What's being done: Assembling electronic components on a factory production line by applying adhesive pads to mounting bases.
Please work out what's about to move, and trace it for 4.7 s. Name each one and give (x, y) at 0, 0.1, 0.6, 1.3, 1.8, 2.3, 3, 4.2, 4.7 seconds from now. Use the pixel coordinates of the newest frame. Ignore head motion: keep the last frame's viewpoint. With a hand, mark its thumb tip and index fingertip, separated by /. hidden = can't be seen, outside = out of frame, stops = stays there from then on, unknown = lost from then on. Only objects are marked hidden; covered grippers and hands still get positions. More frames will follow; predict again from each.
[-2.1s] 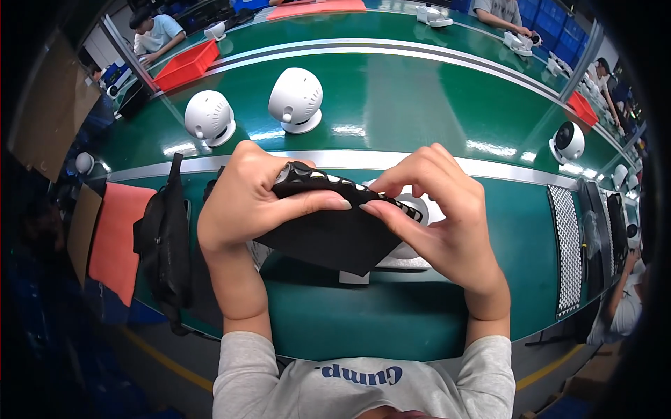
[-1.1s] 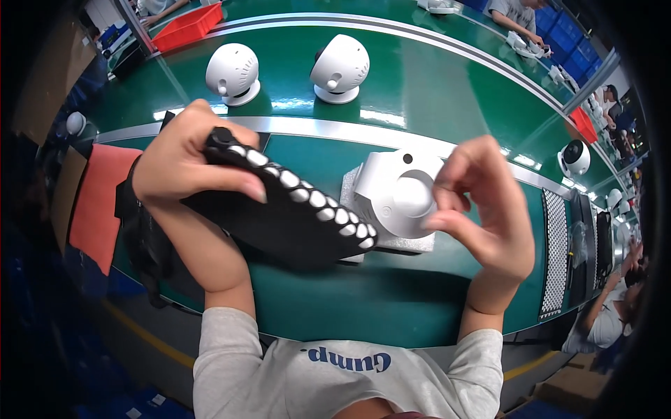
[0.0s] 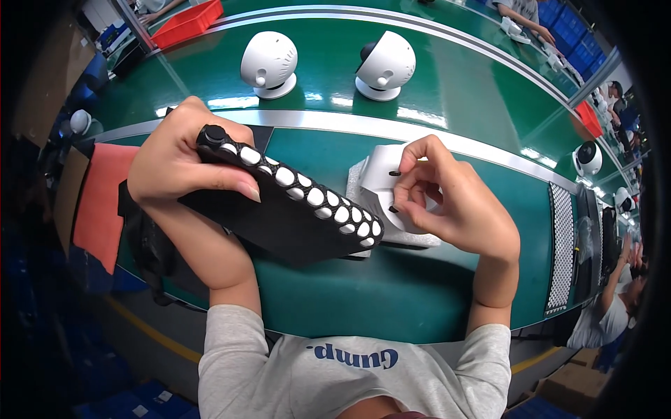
black sheet of adhesive pads with white dots: (285, 201) (277, 199) (235, 195) (182, 187) (159, 185) (141, 182) (120, 183) (92, 191) (88, 191)
white round device with ring base: (393, 189) (393, 189) (393, 189) (393, 189) (393, 189) (393, 189) (393, 189) (327, 175) (246, 68)
small black adhesive pad: (393, 208) (384, 208) (341, 205) (281, 197) (230, 195) (230, 195) (230, 195) (137, 207) hidden
small black adhesive pad: (394, 173) (387, 172) (351, 181) (327, 201) (311, 217) (282, 216) (240, 213) (165, 218) hidden
left hand: (255, 199)/(225, 174) (247, 198)/(218, 174) (204, 196)/(188, 173) (159, 185)/(148, 167) (136, 182)/(126, 165) (120, 180)/(113, 166) (101, 183)/(99, 166) (71, 194)/(79, 170) (68, 196)/(74, 174)
right hand: (407, 206)/(409, 174) (400, 205)/(402, 173) (368, 203)/(367, 177) (334, 192)/(339, 155) (329, 211)/(332, 211) (302, 214)/(304, 213) (255, 210)/(265, 206) (154, 185)/(191, 159) (172, 110)/(182, 107)

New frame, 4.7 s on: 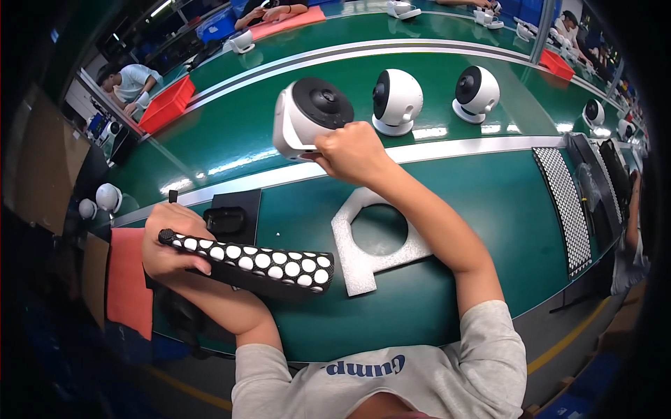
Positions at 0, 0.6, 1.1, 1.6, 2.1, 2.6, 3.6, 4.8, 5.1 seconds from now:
black sheet of adhesive pads with white dots: (252, 265) (249, 264) (233, 264) (212, 262) (190, 261) (178, 258) (165, 240) (155, 234) (159, 224)
white round device with ring base: (312, 117) (345, 108) (335, 107) (332, 106) (334, 104) (325, 79) stops
white round device with ring base: (396, 101) (396, 101) (396, 101) (396, 101) (396, 101) (396, 101) (396, 101) (444, 100) (405, 114)
white foam fixture with round hole: (377, 236) (377, 236) (358, 195) (294, 214) (294, 214) (259, 206) (266, 224) stops
left hand: (212, 280)/(208, 247) (211, 275)/(207, 244) (202, 276)/(199, 247) (183, 271)/(183, 246) (162, 272)/(162, 248) (151, 267)/(155, 249) (141, 249)/(142, 230) (132, 242)/(135, 222) (130, 225)/(128, 206)
right hand: (317, 158)/(333, 153) (331, 140)/(349, 145) (343, 146)/(332, 136) (343, 139)/(337, 132) (353, 134)/(348, 130) (237, 213)/(236, 189) (405, 128)/(423, 112) (458, 92)/(457, 95) (453, 64)/(439, 67)

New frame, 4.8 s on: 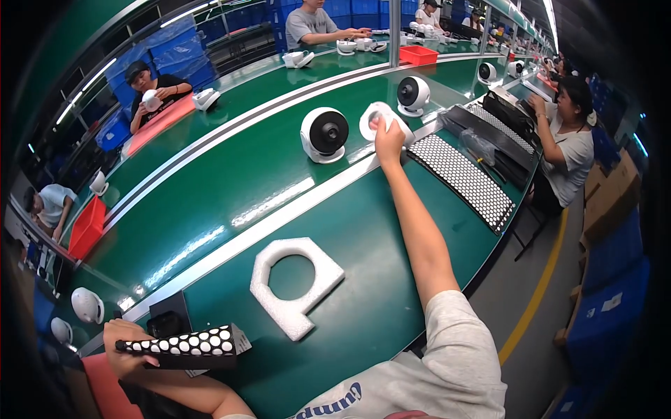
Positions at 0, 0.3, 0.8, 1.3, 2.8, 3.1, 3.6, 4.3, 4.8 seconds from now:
black sheet of adhesive pads with white dots: (183, 348) (175, 339) (178, 335) (172, 333) (172, 307) (172, 317) (151, 324) (119, 357) (140, 364)
white round device with ring base: (384, 126) (370, 144) (237, 255) (258, 267) (206, 283) stops
left hand: (162, 366)/(151, 344) (143, 350)/(127, 330) (148, 349)/(135, 323) (133, 349)/(125, 321) (169, 300)/(154, 296) (183, 317)/(159, 318) (163, 321)/(140, 321) (121, 347)/(105, 324) (110, 338)/(107, 323)
right hand: (383, 118)/(381, 121) (380, 97)/(367, 104) (273, 217)/(257, 226) (279, 231)/(266, 248) (240, 228)/(250, 215) (173, 285)/(151, 272) (160, 315)/(138, 301) (111, 334)/(99, 319) (110, 343)/(108, 329)

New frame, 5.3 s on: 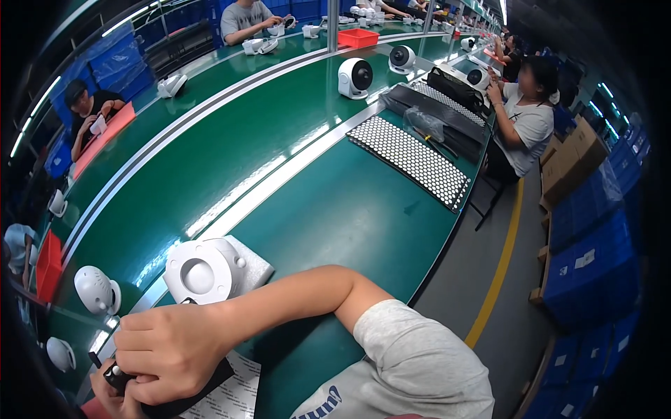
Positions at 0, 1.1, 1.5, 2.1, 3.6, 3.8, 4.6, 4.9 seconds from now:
black sheet of adhesive pads with white dots: (178, 390) (189, 388) (187, 387) (191, 387) (199, 375) (191, 381) stops
small black adhesive pad: hidden (183, 262) (183, 262) (183, 263) hidden hidden (195, 273) (195, 273)
small black adhesive pad: hidden (152, 244) (153, 246) (155, 250) hidden hidden hidden (217, 259)
left hand: (121, 370)/(114, 362) (178, 414)/(165, 399) (177, 414)/(164, 399) (184, 417)/(170, 400) (163, 406)/(152, 390) (162, 409)/(148, 392) (181, 415)/(162, 397) (181, 411)/(163, 393)
right hand: (147, 381)/(153, 370) (175, 257)/(159, 239) unknown

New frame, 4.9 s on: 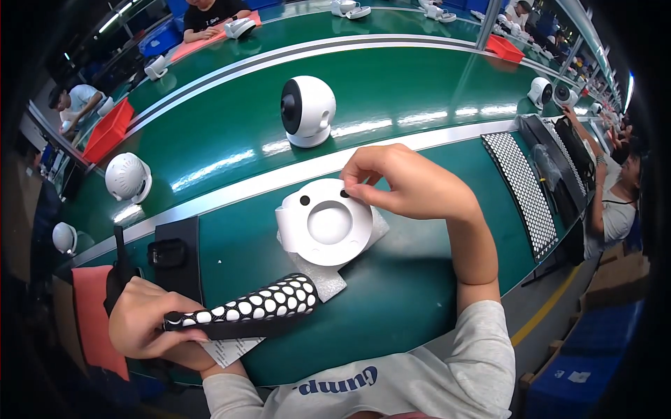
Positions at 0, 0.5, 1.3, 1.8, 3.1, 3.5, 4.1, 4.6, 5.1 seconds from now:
black sheet of adhesive pads with white dots: (246, 310) (248, 310) (227, 268) (224, 257) (158, 272) (148, 280) (141, 272) (140, 271) (145, 268)
small black adhesive pad: (345, 193) (342, 193) hidden hidden (297, 198) stops
small black adhesive pad: hidden hidden hidden hidden hidden (256, 241) (257, 247) (273, 260) (297, 239)
left hand: (208, 341)/(197, 315) (212, 341)/(201, 314) (197, 267)/(177, 240) (195, 246)/(180, 241) (144, 272)/(132, 252) (136, 284)/(127, 260) (132, 279)/(125, 251) (130, 279)/(122, 252) (135, 273)/(124, 251)
right hand: (355, 191)/(355, 182) (352, 196)/(360, 193) (285, 272)/(287, 209) (265, 244)/(271, 233) (291, 264)/(277, 239) (281, 258)/(258, 239) (277, 259)/(258, 241) (285, 266)/(267, 253) (310, 247)/(305, 230)

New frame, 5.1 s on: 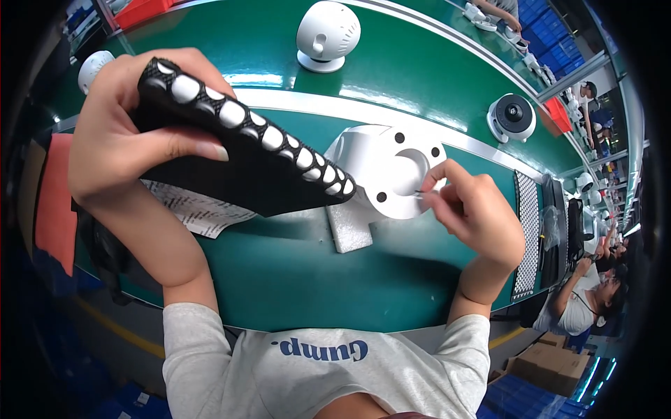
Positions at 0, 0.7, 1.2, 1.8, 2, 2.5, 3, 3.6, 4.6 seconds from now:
black sheet of adhesive pads with white dots: (243, 152) (250, 152) (228, 153) (210, 166) (207, 165) (225, 176) (251, 197) (258, 194) (274, 177)
white round device with ring base: (394, 171) (394, 171) (394, 171) (373, 178) (387, 181) (490, 94) (503, 112) (512, 123) (512, 123)
white round device with ring base: (327, 35) (327, 35) (327, 35) (327, 35) (327, 35) (327, 35) (327, 35) (327, 35) (510, 94)
small black adhesive pad: (399, 137) (399, 137) (399, 137) (362, 166) (396, 183) hidden hidden hidden hidden
small black adhesive pad: (382, 197) (382, 197) (382, 197) (348, 207) (377, 223) hidden hidden hidden hidden
small black adhesive pad: (420, 192) (404, 206) (395, 199) (377, 217) (403, 226) hidden hidden hidden hidden
left hand: (206, 155)/(221, 109) (208, 149)/(229, 112) (187, 153)/(194, 117) (184, 162)/(185, 137) (183, 162)/(183, 137) (201, 175)/(201, 147) (215, 196)/(213, 164) (226, 197)/(224, 161) (256, 172)/(270, 124)
right hand: (430, 204)/(435, 188) (418, 208)/(421, 205) (414, 213)/(418, 214) (358, 189)/(379, 175) (400, 204)/(407, 184) (470, 109)/(473, 104) (461, 124)/(465, 113) (460, 129)/(468, 131) (455, 108)/(458, 108)

